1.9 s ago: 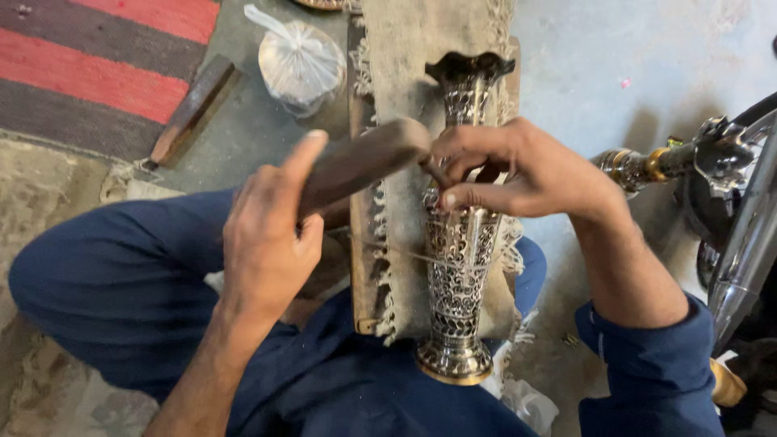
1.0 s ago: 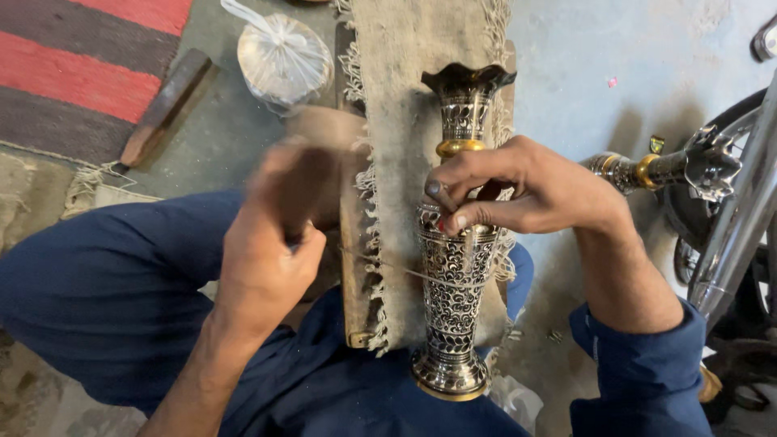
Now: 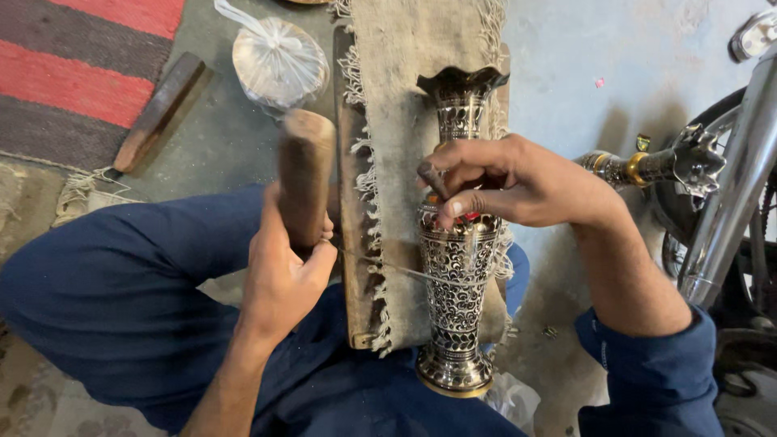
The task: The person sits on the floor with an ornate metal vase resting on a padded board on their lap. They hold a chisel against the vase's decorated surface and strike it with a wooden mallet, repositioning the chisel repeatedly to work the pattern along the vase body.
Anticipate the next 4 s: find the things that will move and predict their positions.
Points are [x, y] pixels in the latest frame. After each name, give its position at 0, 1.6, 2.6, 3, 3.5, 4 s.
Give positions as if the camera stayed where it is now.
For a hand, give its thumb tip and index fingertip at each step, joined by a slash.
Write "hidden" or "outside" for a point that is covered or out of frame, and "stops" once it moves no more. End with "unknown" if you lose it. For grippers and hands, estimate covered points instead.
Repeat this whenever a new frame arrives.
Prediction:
wooden mallet stick: [305, 188] [336, 336] [336, 336] [336, 336] [336, 336] [314, 323]
small metal chisel: [438, 186] hidden hidden [587, 281] [533, 205] [436, 183]
engraved metal vase: [459, 240] [459, 240] [459, 246] [444, 227] [459, 240] [457, 242]
left hand: [325, 237]/[301, 184] [423, 211]/[427, 122] [446, 91]/[427, 62] [500, 67]/[489, 54] [469, 72]/[458, 43] [310, 347]/[301, 306]

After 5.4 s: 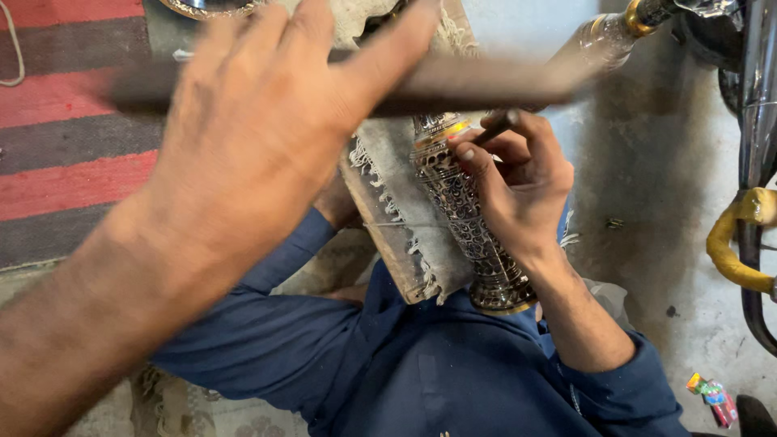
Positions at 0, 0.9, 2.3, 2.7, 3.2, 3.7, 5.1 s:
wooden mallet stick: [346, 85] [333, 48] [364, 5] [321, 97] [304, 228] [313, 194] [324, 188]
small metal chisel: [489, 132] [494, 126] [487, 127] [529, 106] [417, 126] [415, 131] [409, 132]
left hand: [335, 81]/[403, 14] [340, 80]/[406, 6] [323, 47]/outside [274, 154]/[298, 79] [364, 247]/[330, 206] [327, 245]/[293, 205] [305, 212]/[271, 148]
right hand: [469, 148]/[494, 113] [476, 138]/[505, 113] [473, 142]/[494, 111] [509, 112]/[530, 83] [435, 147]/[401, 112] [430, 155]/[400, 117] [432, 151]/[398, 124]

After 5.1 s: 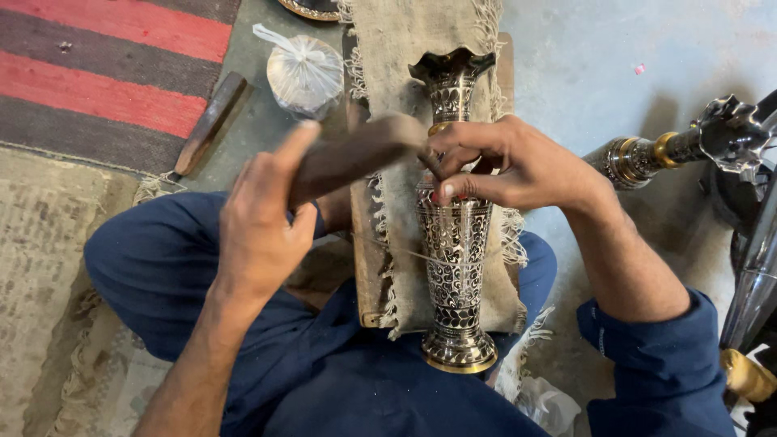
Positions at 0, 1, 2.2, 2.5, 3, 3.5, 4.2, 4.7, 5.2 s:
wooden mallet stick: [330, 166] [312, 154] [328, 168] [354, 161] [353, 171] [348, 165] [314, 145] [334, 156] [310, 159]
small metal chisel: [433, 166] [427, 158] [451, 160] [449, 160] [449, 166] [446, 167] [448, 168] [437, 157] [429, 171]
left hand: [311, 201]/[304, 129] [320, 205]/[302, 127] [316, 212]/[293, 141] [319, 204]/[317, 123] [306, 202]/[313, 126] [309, 194]/[308, 119] [309, 196]/[322, 122] [330, 207]/[318, 136] [328, 214]/[296, 150]
right hand: [448, 191]/[426, 155] [445, 179]/[419, 154] [457, 185]/[443, 143] [456, 184]/[440, 137] [457, 189]/[440, 148] [460, 190]/[439, 147] [464, 187]/[436, 150] [456, 178]/[424, 139] [451, 188]/[412, 166]

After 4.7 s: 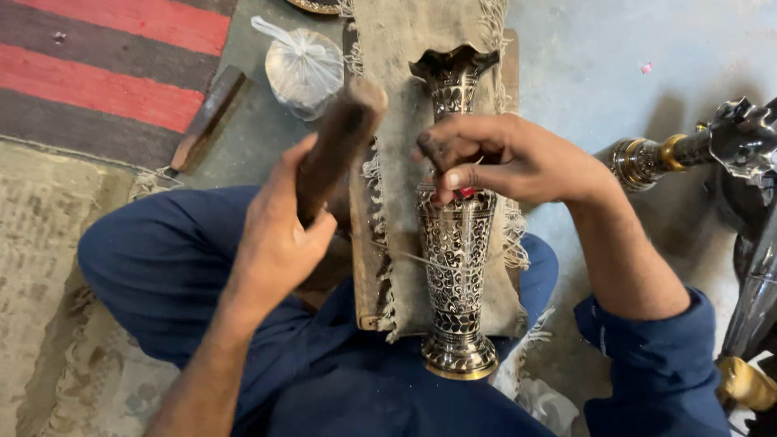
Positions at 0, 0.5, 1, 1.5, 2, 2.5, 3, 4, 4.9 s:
wooden mallet stick: [328, 158] [303, 160] [293, 137] [324, 310] [332, 326] [332, 326] [332, 326] [360, 163] [387, 108]
small metal chisel: [436, 158] [427, 172] [434, 169] [493, 190] [541, 207] [582, 221] [557, 183] [506, 203] [512, 201]
left hand: [325, 209]/[313, 135] [323, 215]/[290, 149] [314, 195]/[311, 118] [319, 346]/[326, 292] [457, 89]/[443, 33] [532, 46]/[511, 52] [427, 110]/[424, 44] [320, 186]/[358, 128] [346, 118]/[450, 49]
right hand: [455, 179]/[423, 139] [450, 190]/[410, 167] [449, 201]/[425, 172] [480, 198]/[499, 175] [464, 190]/[502, 155] [572, 227]/[573, 207] [539, 192]/[560, 162] [483, 211]/[523, 191] [487, 209]/[527, 193]

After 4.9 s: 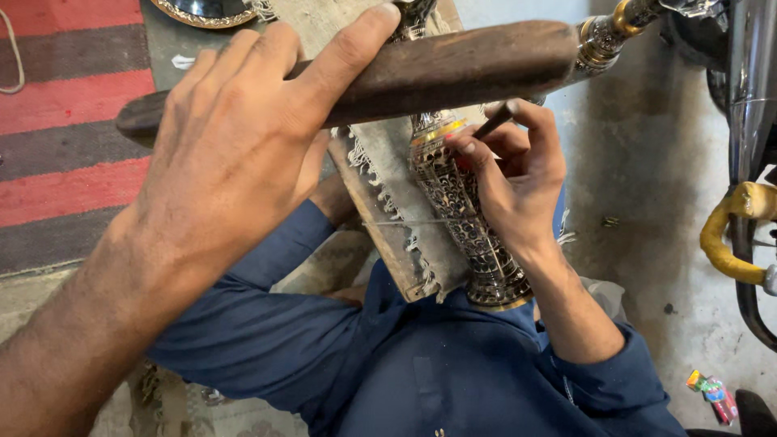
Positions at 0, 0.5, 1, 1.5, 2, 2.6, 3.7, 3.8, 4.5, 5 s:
wooden mallet stick: [358, 83] [396, 62] [319, 64] [388, 50] [296, 81] [338, 269] [322, 191] [312, 183] [320, 190] [287, 183]
small metal chisel: [490, 125] [490, 127] [486, 129] [483, 127] [511, 107] [415, 119] [408, 122] [407, 118] [413, 124] [411, 124]
left hand: [312, 112]/[385, 1] [333, 110]/outside [331, 64]/[384, 3] [322, 83]/[376, 5] [266, 110]/[311, 29] [394, 251]/[358, 221] [312, 235]/[287, 157] [320, 228]/[271, 163] [308, 224]/[289, 157] [310, 211]/[255, 159]
right hand: [471, 143]/[502, 112] [467, 143]/[501, 111] [472, 144]/[496, 113] [468, 144]/[489, 112] [495, 124]/[516, 88] [431, 140]/[409, 113] [426, 141]/[397, 116] [427, 141]/[400, 116] [431, 142]/[400, 116] [432, 136]/[400, 122]

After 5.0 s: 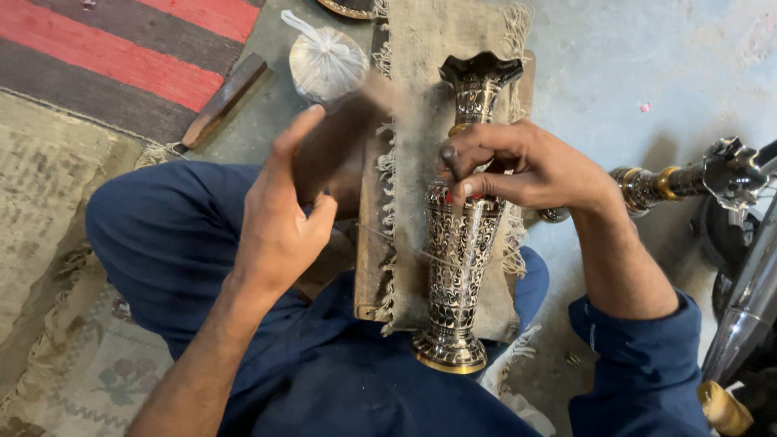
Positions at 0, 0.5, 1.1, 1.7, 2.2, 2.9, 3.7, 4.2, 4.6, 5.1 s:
wooden mallet stick: [330, 146] [354, 163] [333, 131] [288, 163] [346, 177] [332, 139] [340, 141] [353, 165] [350, 162] [349, 151]
small metal chisel: [454, 168] [452, 162] [443, 150] [485, 146] [463, 168] [463, 169] [464, 171] [464, 172] [464, 167] [449, 156]
left hand: [328, 190]/[314, 116] [321, 205]/[337, 129] [332, 187]/[313, 109] [322, 231]/[309, 159] [344, 232]/[331, 173] [339, 201]/[317, 125] [335, 186]/[326, 102] [316, 188]/[348, 124] [312, 185]/[350, 116] [341, 205]/[333, 128]
right hand: [466, 188]/[446, 161] [468, 179]/[444, 161] [452, 172]/[438, 142] [489, 172]/[472, 125] [469, 191]/[454, 141] [467, 193]/[453, 147] [468, 197]/[453, 158] [471, 194]/[455, 154] [474, 189]/[453, 161] [469, 180]/[441, 136]

